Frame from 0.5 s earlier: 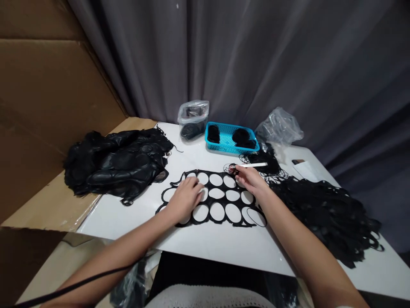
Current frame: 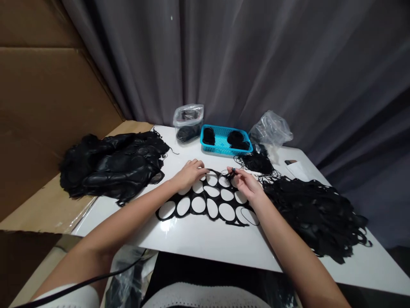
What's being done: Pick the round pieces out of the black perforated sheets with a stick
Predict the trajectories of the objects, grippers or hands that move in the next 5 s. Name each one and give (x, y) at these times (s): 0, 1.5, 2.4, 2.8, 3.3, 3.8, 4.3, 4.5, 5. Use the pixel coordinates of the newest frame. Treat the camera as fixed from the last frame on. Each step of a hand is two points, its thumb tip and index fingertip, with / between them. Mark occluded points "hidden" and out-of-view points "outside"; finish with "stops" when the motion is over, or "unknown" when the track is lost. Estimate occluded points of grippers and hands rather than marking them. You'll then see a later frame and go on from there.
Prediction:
white stick: hidden (234, 163) (199, 212) (199, 219) (200, 218) (199, 226) (218, 172) (201, 181) (187, 214)
black perforated sheet: (207, 198) (202, 198) (204, 200) (204, 199) (204, 199) (205, 198) (201, 202) (199, 202) (205, 199)
bunch of thin black rings: (231, 175) (220, 170) (190, 212) (187, 209) (186, 212) (185, 214) (205, 183) (188, 190) (166, 215)
left hand: (205, 175)/(207, 174) (196, 236)/(201, 220) (183, 240)/(185, 223) (182, 239)/(185, 224) (182, 240)/(186, 223) (182, 240)/(186, 224) (181, 241)/(186, 225) (174, 241)/(178, 226) (169, 242)/(172, 226)
right hand: (233, 170)/(238, 169) (218, 168)/(222, 171) (187, 219)/(190, 224) (190, 216)/(190, 222) (188, 220)/(194, 224) (188, 226)/(188, 231) (204, 177)/(210, 180) (185, 190)/(194, 191) (173, 221)/(179, 227)

